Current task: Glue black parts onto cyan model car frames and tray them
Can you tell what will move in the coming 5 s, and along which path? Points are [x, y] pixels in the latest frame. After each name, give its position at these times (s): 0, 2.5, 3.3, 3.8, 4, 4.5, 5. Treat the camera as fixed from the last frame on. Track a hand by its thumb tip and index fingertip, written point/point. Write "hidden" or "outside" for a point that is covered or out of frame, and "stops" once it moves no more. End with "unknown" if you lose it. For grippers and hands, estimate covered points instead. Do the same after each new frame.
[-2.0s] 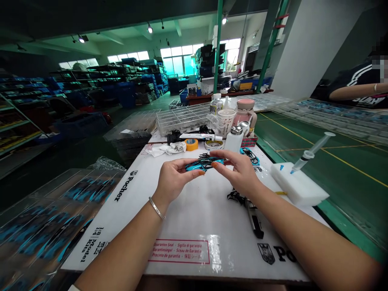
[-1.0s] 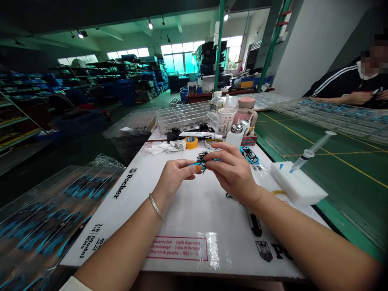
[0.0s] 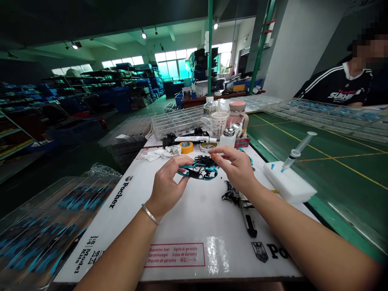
left hand: [189, 173]/[194, 164] [191, 177]/[200, 169] [190, 175]/[194, 165] [196, 180]/[193, 162] [197, 179]/[195, 164] [196, 174]/[196, 170] [197, 175]/[199, 171]
right hand: [213, 155]/[209, 153] [206, 168]/[206, 162] [201, 178]/[196, 167] [201, 180]/[200, 154] [201, 180]/[201, 149] [203, 173]/[199, 171] [207, 172]/[201, 176]

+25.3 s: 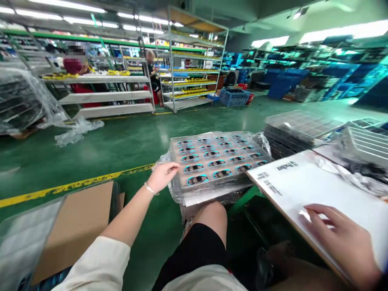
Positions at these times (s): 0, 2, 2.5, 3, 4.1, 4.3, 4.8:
cyan model car frame: [196, 179] [196, 179] [196, 179] [196, 179] [196, 179] [296, 194] [318, 193]
cyan model car frame: [193, 168] [193, 168] [200, 167] [206, 156] [318, 183] [326, 186] [319, 180]
left hand: [176, 171]/[178, 168] [276, 164]/[269, 165] [198, 169]/[196, 167] [203, 163]/[201, 160] [294, 191]/[292, 178] [298, 197]/[296, 182] [266, 166]/[262, 156]

